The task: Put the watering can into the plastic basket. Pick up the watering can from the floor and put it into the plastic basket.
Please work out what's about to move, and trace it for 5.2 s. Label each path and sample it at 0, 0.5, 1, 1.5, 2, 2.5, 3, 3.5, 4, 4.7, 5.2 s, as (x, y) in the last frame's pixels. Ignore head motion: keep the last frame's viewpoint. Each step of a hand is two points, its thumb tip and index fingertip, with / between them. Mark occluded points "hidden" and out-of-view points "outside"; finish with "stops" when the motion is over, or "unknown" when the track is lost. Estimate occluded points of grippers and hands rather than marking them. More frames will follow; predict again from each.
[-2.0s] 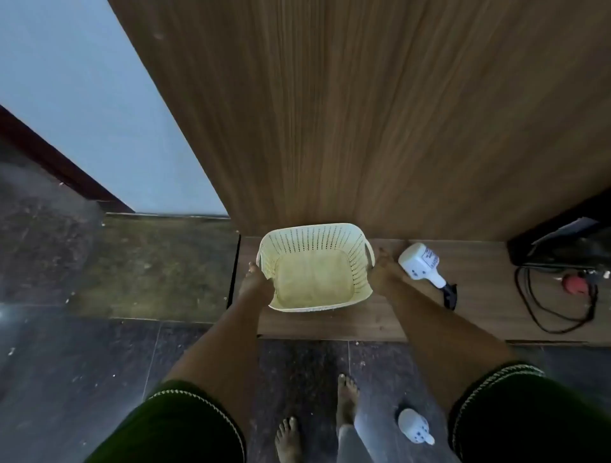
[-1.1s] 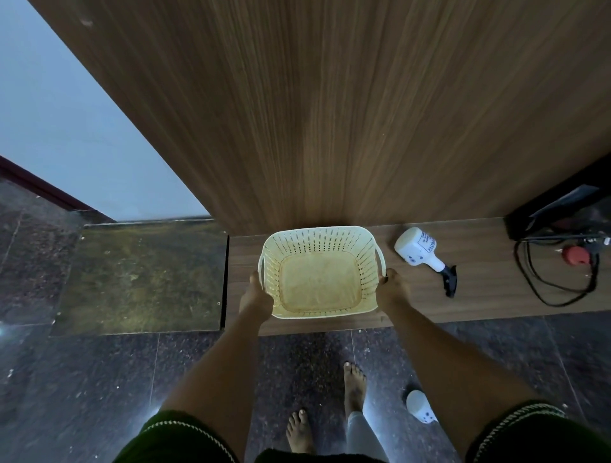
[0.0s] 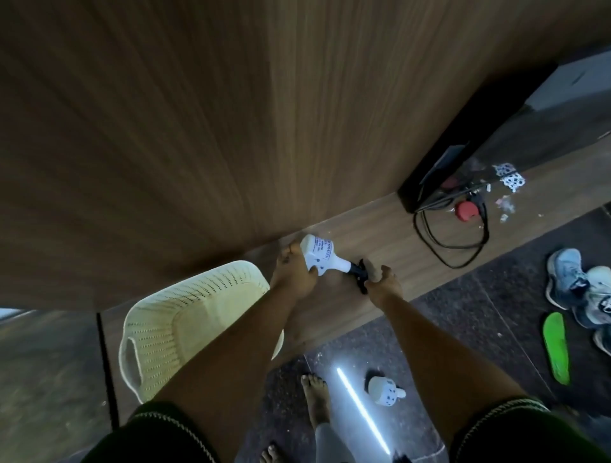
white spray bottle with black trigger: (325, 258) (326, 255) (318, 250) (261, 264) (155, 351) (172, 342) (175, 327) (179, 327) (180, 329) (183, 324) (183, 324)
left hand: (316, 266)/(294, 238) (324, 264)/(300, 240) (323, 254)/(296, 240) (254, 269)/(229, 274) (123, 373)/(136, 372) (159, 366)/(163, 354) (140, 336)/(145, 326) (144, 335)/(151, 327) (142, 334)/(149, 331) outside outside
right hand: (367, 281)/(384, 267) (359, 280)/(369, 271) (364, 276)/(362, 271) (336, 274)/(334, 252) (180, 344)/(154, 318) (166, 337)/(153, 342) (153, 327)/(152, 325) (153, 327)/(149, 317) (143, 331)/(144, 314) (29, 331)/(49, 288) outside

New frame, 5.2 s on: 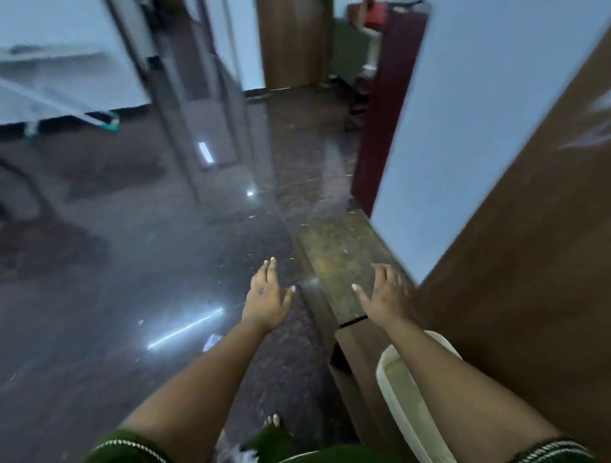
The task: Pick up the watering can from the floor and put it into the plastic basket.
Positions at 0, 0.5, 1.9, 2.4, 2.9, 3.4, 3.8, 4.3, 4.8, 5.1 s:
white spray bottle with black trigger: (213, 343) (213, 343) (219, 349) (209, 342) (225, 311) (237, 269) (330, 303) (459, 410) (472, 429) (470, 419)
left hand: (292, 285)/(270, 259) (119, 375)/(77, 371) (210, 352)/(201, 337) (206, 336)/(195, 333) (216, 297)/(214, 308) (226, 247)/(228, 261) (324, 290)/(318, 286) (462, 424)/(460, 384) (497, 377)/(494, 396) (475, 404)/(484, 406)
right hand: (355, 285)/(373, 270) (208, 315)/(214, 287) (238, 358)/(244, 353) (234, 318)/(230, 329) (226, 300)/(232, 300) (241, 252)/(251, 259) (338, 280)/(348, 290) (465, 398)/(483, 403) (469, 427)/(486, 424) (461, 415)/(477, 418)

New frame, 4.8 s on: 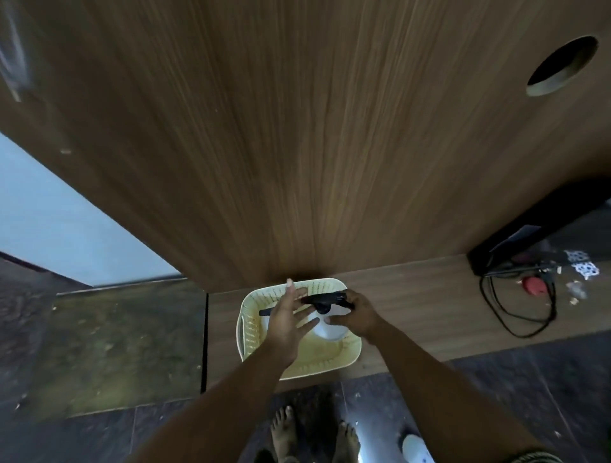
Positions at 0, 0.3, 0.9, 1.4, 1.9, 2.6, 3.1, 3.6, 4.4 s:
white spray bottle with black trigger: (269, 319) (269, 319) (269, 319) (288, 313) (286, 315) (277, 321) stops
white spray bottle with black trigger: (329, 319) (322, 314) (321, 301) (320, 304) (317, 306) (324, 309) stops
left hand: (298, 287)/(312, 294) (313, 309)/(317, 303) (312, 321)/(311, 309) (288, 312)/(291, 297) (279, 306)/(283, 293) (280, 332)/(269, 285) (226, 376)/(181, 344) outside unknown
right hand: (328, 326)/(329, 308) (318, 324)/(323, 308) (324, 318)/(324, 300) (333, 309)/(332, 290) (331, 300)/(323, 292) (328, 310)/(329, 285) (273, 344)/(257, 315) outside outside

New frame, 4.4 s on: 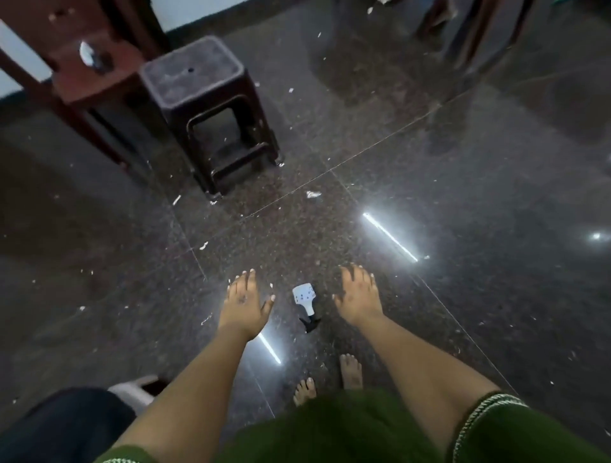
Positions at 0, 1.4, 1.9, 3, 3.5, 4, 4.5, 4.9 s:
white spray bottle with black trigger: (305, 300) (306, 278) (335, 246) outside hidden hidden outside outside
left hand: (271, 294)/(249, 269) (299, 269)/(294, 276) (330, 230)/(323, 233) unknown
right hand: (335, 292)/(344, 262) (307, 272)/(317, 266) (329, 266)/(348, 243) unknown

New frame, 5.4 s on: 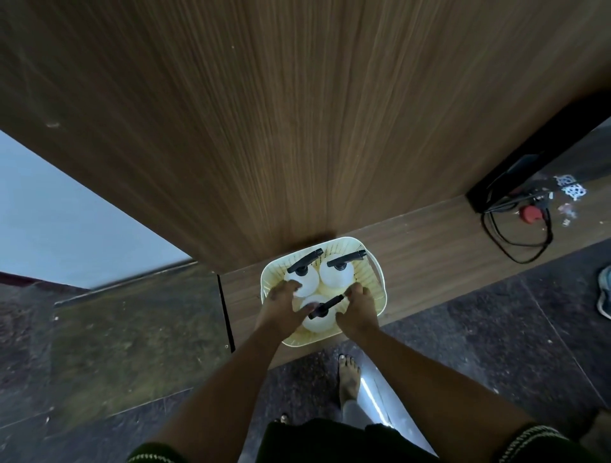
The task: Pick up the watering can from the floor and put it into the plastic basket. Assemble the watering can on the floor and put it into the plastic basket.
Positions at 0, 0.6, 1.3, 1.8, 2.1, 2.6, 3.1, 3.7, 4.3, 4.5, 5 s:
black spray head with tube: hidden hidden hidden hidden hidden hidden (456, 457) (456, 457) (454, 448) (453, 444) (443, 434)
left hand: (314, 303)/(300, 286) (291, 276)/(295, 273) (290, 276)/(284, 264) (302, 279)/(281, 258) (316, 297)/(295, 268) (367, 352)/(363, 313) (467, 426)/(462, 388) (459, 425)/(455, 400) (437, 392)/(442, 370) (437, 394)/(441, 370) (433, 393)/(436, 369)
right hand: (339, 316)/(345, 295) (332, 311)/(320, 304) (331, 314)/(313, 296) (331, 291)/(339, 267) (357, 303)/(373, 278) (448, 432)/(475, 423) outside (461, 456)/(473, 455) (456, 456)/(458, 446) (451, 445)/(450, 441) (443, 441)/(443, 430)

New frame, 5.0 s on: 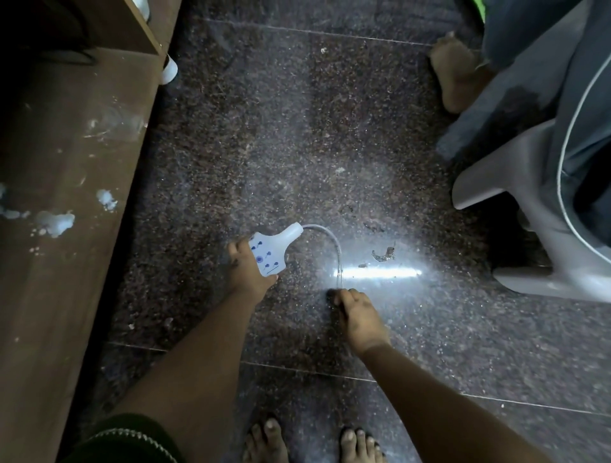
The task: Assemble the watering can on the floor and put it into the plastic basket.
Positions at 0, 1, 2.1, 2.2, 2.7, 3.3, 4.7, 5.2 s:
white bottle body with blue pattern: (272, 250) (262, 259) (246, 265) (243, 264) (247, 263) (237, 275) outside (58, 296)
black spray head with tube: (339, 300) (344, 305) (346, 299) (350, 298) (345, 299) (350, 263) hidden outside
left hand: (278, 274)/(248, 243) (265, 286)/(240, 250) (257, 292)/(220, 261) (255, 290)/(218, 261) (255, 291)/(223, 261) (236, 313)/(220, 259) outside/(1, 282) (180, 420)/(115, 242)
right hand: (347, 307)/(337, 293) (357, 315)/(343, 301) (347, 311)/(338, 294) (349, 310)/(342, 291) (345, 311)/(334, 295) (339, 273)/(337, 256) unknown

